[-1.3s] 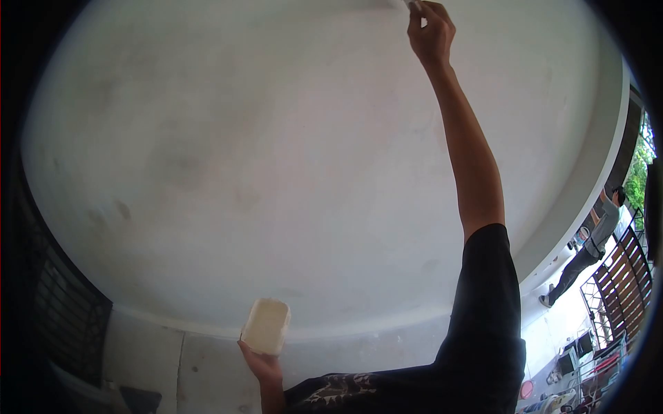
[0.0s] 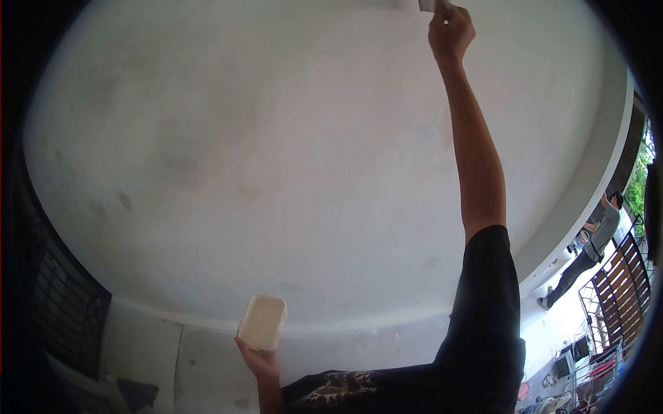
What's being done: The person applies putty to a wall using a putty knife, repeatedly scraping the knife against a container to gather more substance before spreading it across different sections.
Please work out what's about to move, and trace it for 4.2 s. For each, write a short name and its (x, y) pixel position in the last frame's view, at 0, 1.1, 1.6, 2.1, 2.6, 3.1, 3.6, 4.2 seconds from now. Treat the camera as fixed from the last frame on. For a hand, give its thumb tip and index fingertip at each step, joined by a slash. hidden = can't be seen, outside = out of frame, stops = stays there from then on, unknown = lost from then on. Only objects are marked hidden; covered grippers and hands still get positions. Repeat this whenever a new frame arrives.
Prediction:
putty knife: (432, 5) (444, 11) (445, 6) (393, 8) (393, 13) (394, 7) (402, 1) (397, 0)
right hand: (442, 3)/(442, 5) (452, 9)/(446, 8) (455, 3)/(448, 2) (395, 25)/(390, 12) (402, 25)/(397, 17) (403, 20)/(396, 5) (409, 9)/outside (396, 13)/(392, 6)

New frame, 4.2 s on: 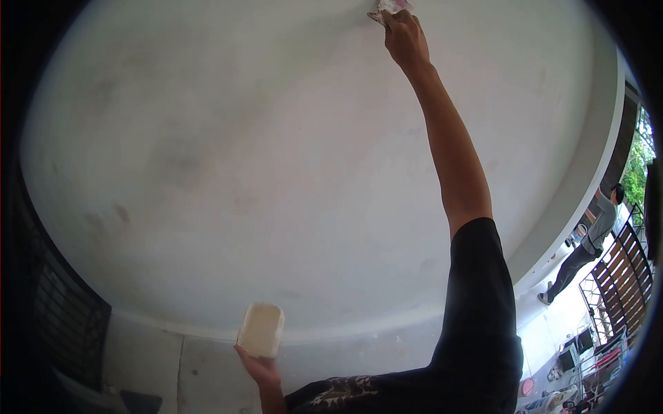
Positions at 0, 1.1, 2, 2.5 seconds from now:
putty knife: (390, 8) (408, 9) (410, 5) hidden
right hand: (389, 20)/(385, 14) (415, 18)/(413, 5) (416, 19)/(412, 4) outside

